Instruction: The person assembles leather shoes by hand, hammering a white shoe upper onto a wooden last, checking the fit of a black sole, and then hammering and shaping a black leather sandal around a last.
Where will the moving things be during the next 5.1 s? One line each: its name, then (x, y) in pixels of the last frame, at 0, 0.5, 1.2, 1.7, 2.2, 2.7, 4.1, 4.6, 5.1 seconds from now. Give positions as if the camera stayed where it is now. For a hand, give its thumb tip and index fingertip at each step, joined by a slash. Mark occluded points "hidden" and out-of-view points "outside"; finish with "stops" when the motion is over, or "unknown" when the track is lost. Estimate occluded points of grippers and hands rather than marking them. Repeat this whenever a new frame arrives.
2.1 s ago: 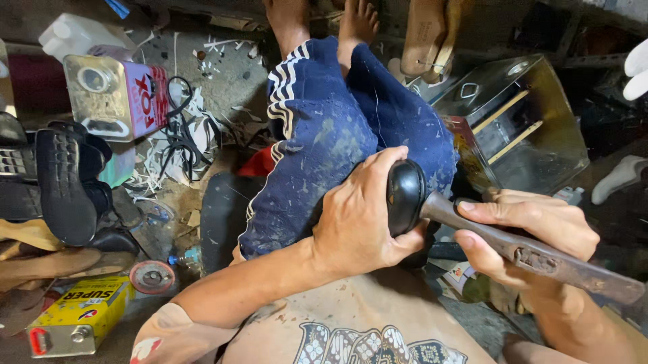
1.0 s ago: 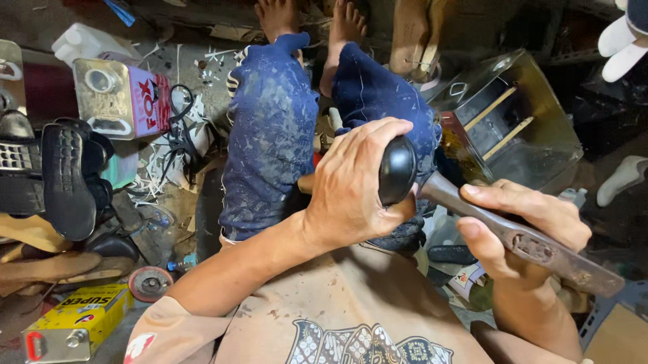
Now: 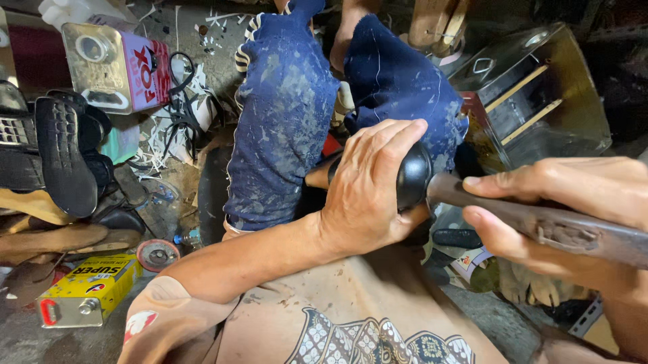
black leather sandal on wooden last: (403, 177) (408, 175) (394, 179) (392, 180) (387, 168) (383, 162) (375, 130) (371, 127) (370, 122)
cobbler's hammer: (562, 231) (590, 253) (568, 264) (573, 237) (560, 276) (568, 291) (511, 294) (518, 276) (520, 253)
left hand: (427, 203)/(418, 130) (433, 194)/(443, 130) (434, 208)/(439, 149) (432, 217)/(435, 155) (444, 213)/(449, 150) (434, 228)/(446, 167) (380, 125)/(355, 112) (381, 133)/(356, 120) (379, 138)/(350, 123)
right hand: (463, 218)/(471, 192) (515, 228)/(523, 202) (485, 235)/(495, 205) (478, 233)/(480, 204) (488, 248)/(499, 217) (478, 254)/(479, 233) (446, 249)/(456, 234) (455, 248)/(464, 221) (446, 234)/(450, 216)

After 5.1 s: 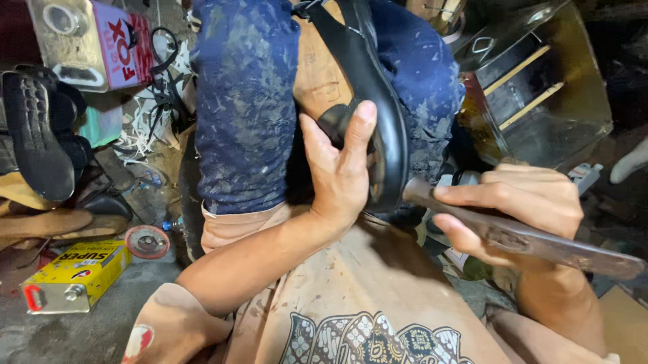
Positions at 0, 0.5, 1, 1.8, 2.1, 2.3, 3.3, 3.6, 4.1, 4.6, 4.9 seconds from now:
black leather sandal on wooden last: (354, 96) (349, 144) (345, 147) (347, 144) (349, 135) (347, 149) (342, 116) (326, 133) (330, 124) (339, 125) (340, 118)
cobbler's hammer: (511, 239) (515, 174) (548, 80) (563, 81) (562, 162) (484, 167) (531, 169) (528, 243) (531, 163) (630, 186) (603, 188)
left hand: (363, 113)/(335, 98) (362, 177)/(350, 144) (352, 182)/(340, 139) (355, 180)/(347, 137) (357, 178)/(348, 141) (357, 179)/(345, 144) (341, 155)/(322, 118) (345, 166)/(337, 134) (333, 165)/(324, 136) (333, 165)/(327, 137) (329, 161)/(321, 132)
right hand: (432, 218)/(438, 198) (482, 185)/(475, 194) (532, 100)/(505, 133) (513, 107)/(515, 114) (500, 188)/(486, 191) (430, 177)/(413, 201) (492, 187)/(483, 179) (441, 223)/(451, 179) (419, 168)/(428, 142) (515, 180)/(526, 170) (541, 198)/(536, 194)

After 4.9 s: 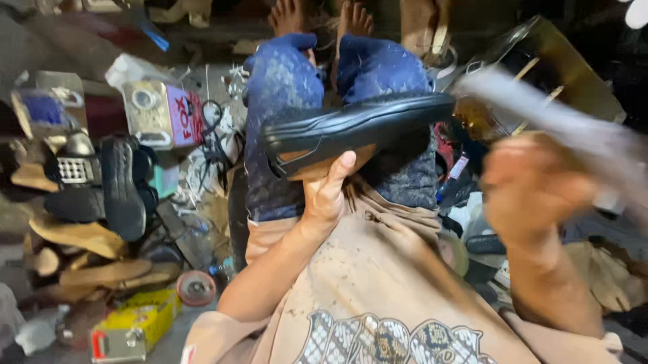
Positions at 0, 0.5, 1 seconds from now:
cobbler's hammer: (562, 131) (479, 142) (488, 138)
left hand: (348, 165)/(339, 145) (400, 157)/(369, 129) (397, 156)/(365, 132)
right hand: (519, 152)/(516, 151) (454, 154)/(457, 131) (470, 159)/(480, 138)

